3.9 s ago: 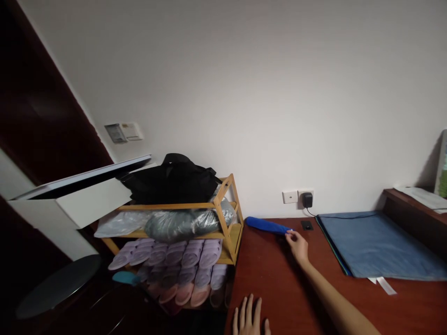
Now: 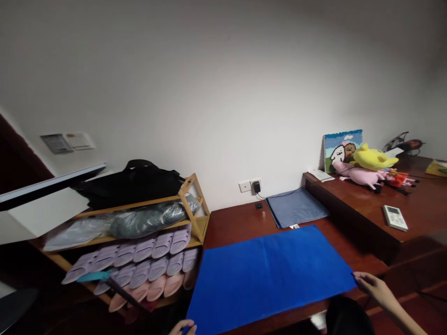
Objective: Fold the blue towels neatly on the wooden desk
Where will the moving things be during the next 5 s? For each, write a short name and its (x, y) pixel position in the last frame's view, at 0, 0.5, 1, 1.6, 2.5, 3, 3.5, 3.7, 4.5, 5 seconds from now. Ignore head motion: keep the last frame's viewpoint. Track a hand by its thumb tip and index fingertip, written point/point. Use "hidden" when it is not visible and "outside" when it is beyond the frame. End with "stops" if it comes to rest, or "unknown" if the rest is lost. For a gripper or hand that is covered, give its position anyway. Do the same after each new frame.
bright blue towel: (267, 277) (270, 268) stops
right hand: (357, 279)/(358, 276) (332, 256)/(329, 253) (303, 235)/(303, 228) (309, 237)/(310, 229) (307, 238)/(306, 229) (313, 236)/(313, 228) (229, 258)/(233, 244) (232, 259)/(233, 245) (314, 235)/(317, 227) (306, 232)/(309, 226)

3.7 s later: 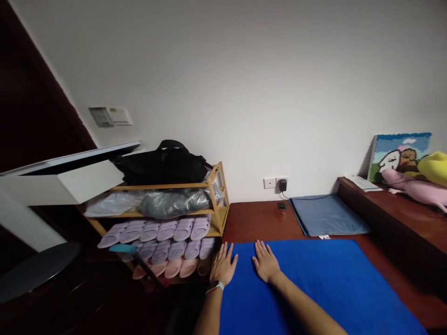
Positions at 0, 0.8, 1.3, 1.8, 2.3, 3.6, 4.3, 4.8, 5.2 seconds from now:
left hand: (235, 254)/(231, 243) (232, 252)/(227, 241) (234, 252)/(229, 242) (234, 253)/(228, 242) (233, 252)/(228, 241) (237, 279)/(239, 265) (238, 284)/(238, 267) (233, 269)/(233, 256) (238, 247)/(235, 237)
right hand: (252, 256)/(254, 241) (348, 249)/(350, 240) (339, 244)/(341, 237) (256, 257)/(258, 243) (346, 248)/(347, 239) (239, 294)/(240, 273) (363, 283)/(363, 268) (338, 270)/(337, 256) (279, 251)/(279, 238)

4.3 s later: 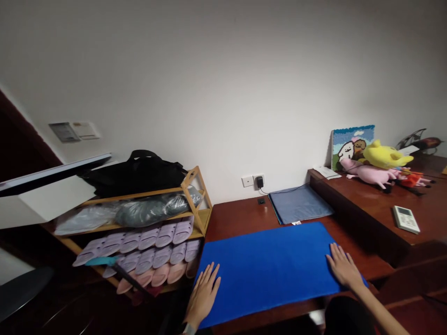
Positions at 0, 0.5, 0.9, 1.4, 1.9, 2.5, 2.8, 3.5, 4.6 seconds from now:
left hand: (218, 278)/(219, 263) (214, 266)/(215, 254) (220, 246)/(218, 237) stops
right hand: (326, 258)/(328, 245) (305, 251)/(306, 239) (255, 243)/(257, 231) (317, 228)/(318, 220) (318, 229)/(319, 222) (252, 249)/(254, 237) (310, 234)/(312, 226) (307, 232)/(309, 225) (319, 229)/(317, 222)

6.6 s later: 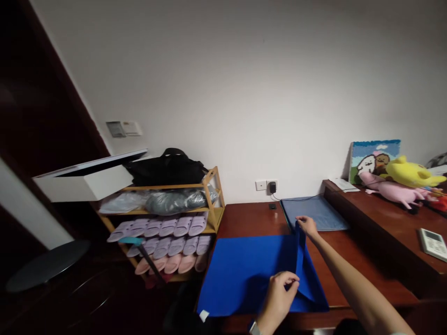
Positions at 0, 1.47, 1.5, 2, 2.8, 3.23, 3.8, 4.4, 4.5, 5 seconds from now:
bright blue towel: (264, 273) (244, 278) (243, 278) (236, 275) (255, 272) (272, 284) (261, 267) stops
right hand: (296, 220)/(293, 218) (218, 246)/(216, 246) (219, 246)/(216, 246) (234, 226)/(234, 226) (299, 232)/(292, 232) (344, 266)/(332, 270) (283, 226)/(278, 224) (275, 260)/(272, 247) (279, 257)/(278, 244) (280, 259)/(280, 246)

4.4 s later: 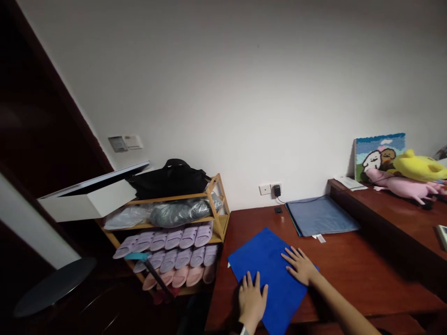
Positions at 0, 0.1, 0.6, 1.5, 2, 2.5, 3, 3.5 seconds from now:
left hand: (263, 286)/(258, 273) (267, 287)/(263, 275) (267, 289)/(261, 273) (280, 282)/(276, 265) (291, 251)/(289, 243) (249, 250)/(245, 242) (294, 256)/(293, 247) (249, 252)/(245, 244)
right hand: (287, 268)/(282, 254) (291, 264)/(288, 250) (292, 266)/(291, 252) (292, 250)/(294, 240) (294, 252)/(294, 242) stops

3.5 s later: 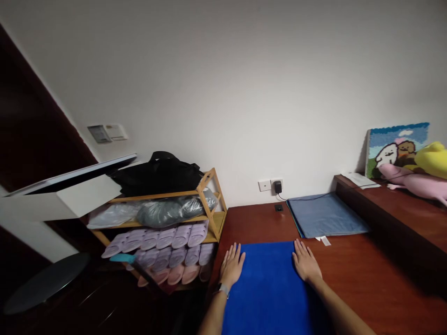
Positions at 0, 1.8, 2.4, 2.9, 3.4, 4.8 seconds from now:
left hand: (246, 254)/(242, 244) (239, 264)/(245, 258) (296, 272)/(294, 257) (252, 260)/(247, 248) (273, 264)/(270, 249) (264, 270)/(260, 255)

